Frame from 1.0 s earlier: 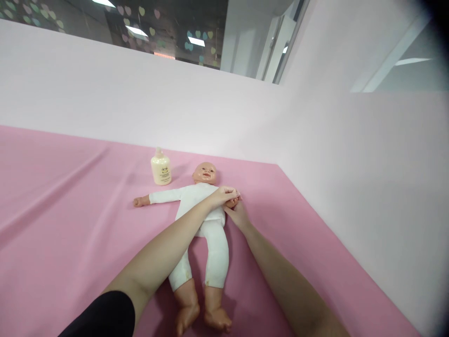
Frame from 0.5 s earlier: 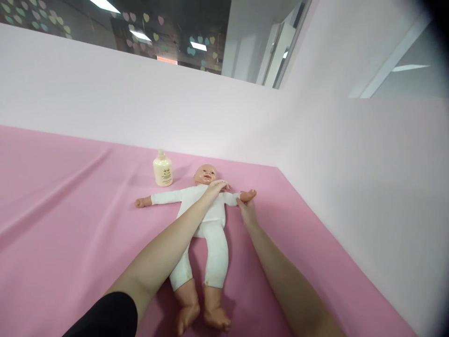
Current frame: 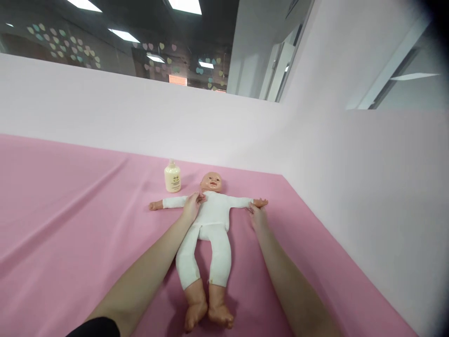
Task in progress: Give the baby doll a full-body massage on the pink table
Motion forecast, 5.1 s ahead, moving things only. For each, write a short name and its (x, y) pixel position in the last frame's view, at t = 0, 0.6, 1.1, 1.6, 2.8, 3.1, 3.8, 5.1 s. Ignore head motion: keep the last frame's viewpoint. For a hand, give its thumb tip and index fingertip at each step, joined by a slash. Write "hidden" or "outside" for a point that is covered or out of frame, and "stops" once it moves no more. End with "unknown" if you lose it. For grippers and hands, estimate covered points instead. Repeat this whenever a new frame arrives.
left hand: (201, 193)/(202, 198) (185, 204)/(187, 205) (170, 195)/(179, 197) unknown

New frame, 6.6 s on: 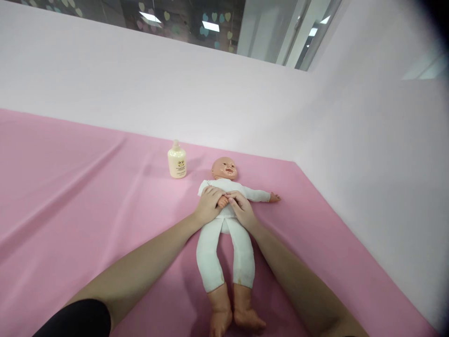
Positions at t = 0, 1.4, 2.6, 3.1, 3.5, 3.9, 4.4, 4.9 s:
right hand: (229, 199)/(225, 199) (228, 200)/(227, 201) (230, 197)/(229, 203) (227, 201)/(231, 206) (228, 199)/(228, 204) stops

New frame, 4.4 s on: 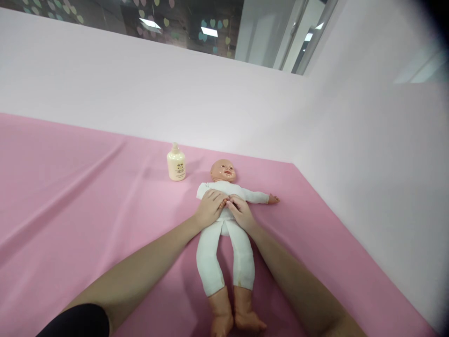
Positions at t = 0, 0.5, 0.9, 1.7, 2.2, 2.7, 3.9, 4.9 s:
right hand: (227, 201)/(227, 208) (228, 201)/(227, 209) (226, 202)/(226, 208) (225, 204)/(229, 210) (225, 204)/(226, 208) (222, 207)/(226, 208) (223, 210)/(226, 200) (221, 210)/(224, 196)

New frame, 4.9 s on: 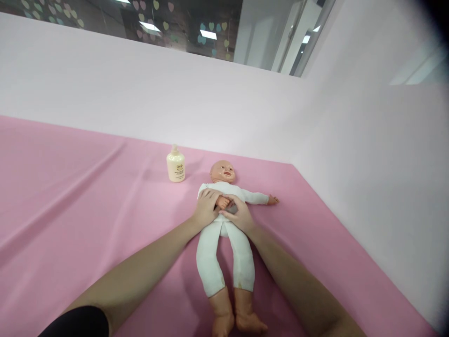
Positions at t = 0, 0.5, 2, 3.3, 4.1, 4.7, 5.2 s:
right hand: (221, 211)/(224, 197) (225, 208)/(227, 197) (224, 212)/(225, 201) (220, 213)/(224, 207) (224, 208)/(225, 210) (219, 215)/(223, 201) (222, 213)/(227, 206)

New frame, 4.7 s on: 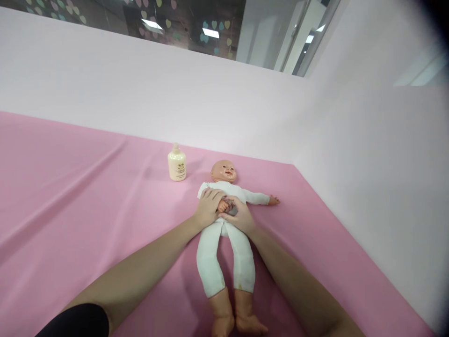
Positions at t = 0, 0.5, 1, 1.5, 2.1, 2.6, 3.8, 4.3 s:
right hand: (220, 214)/(224, 201) (223, 213)/(228, 206) (226, 207)/(229, 210) (225, 208)/(227, 209) stops

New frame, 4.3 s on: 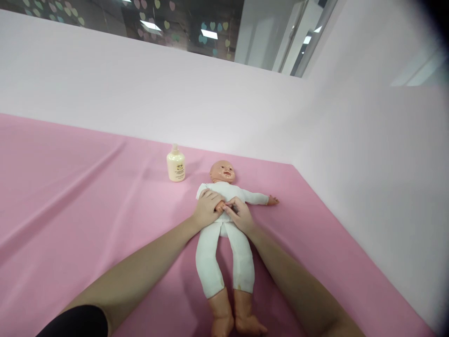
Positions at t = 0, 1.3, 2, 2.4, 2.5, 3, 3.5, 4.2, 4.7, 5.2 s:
left hand: (224, 207)/(225, 203) (224, 206)/(226, 205) (223, 206)/(226, 205) (224, 207)/(226, 206) (224, 206)/(226, 206) (225, 205)/(226, 205) (212, 196)/(217, 191) (175, 199)/(168, 189) (199, 277)/(198, 242) (218, 314)/(244, 264)
right hand: (223, 208)/(227, 207) (224, 206)/(228, 208) (224, 206)/(228, 208) (220, 209)/(228, 207) (222, 206)/(229, 208) (229, 201)/(229, 210) (229, 202)/(229, 212) (236, 217)/(230, 214) (242, 221)/(235, 215) (245, 223)/(238, 217)

